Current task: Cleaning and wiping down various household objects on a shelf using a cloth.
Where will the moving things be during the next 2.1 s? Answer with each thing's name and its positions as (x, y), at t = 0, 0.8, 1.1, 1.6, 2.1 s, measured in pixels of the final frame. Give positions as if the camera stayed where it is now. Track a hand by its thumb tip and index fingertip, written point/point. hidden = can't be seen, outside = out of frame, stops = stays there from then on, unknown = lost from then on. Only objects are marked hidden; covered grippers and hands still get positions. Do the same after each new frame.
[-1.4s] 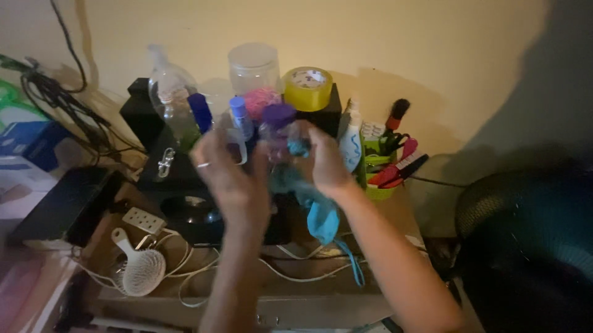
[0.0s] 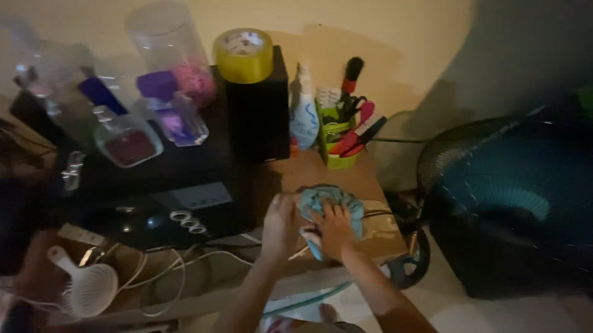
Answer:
light blue cloth: (332, 209) (324, 201) (320, 199) (325, 194) (324, 200)
small red bottle with tall green top: (294, 144) (297, 148) (298, 149) (321, 166) (326, 178)
left hand: (297, 205)/(297, 196) (297, 148)/(292, 139) (303, 160)/(302, 160) (315, 206)/(321, 183) (329, 214)/(326, 196)
right hand: (306, 237)/(310, 209) (319, 213)/(316, 200) (341, 191)/(344, 183) (338, 177)/(327, 176) (352, 195)/(336, 191)

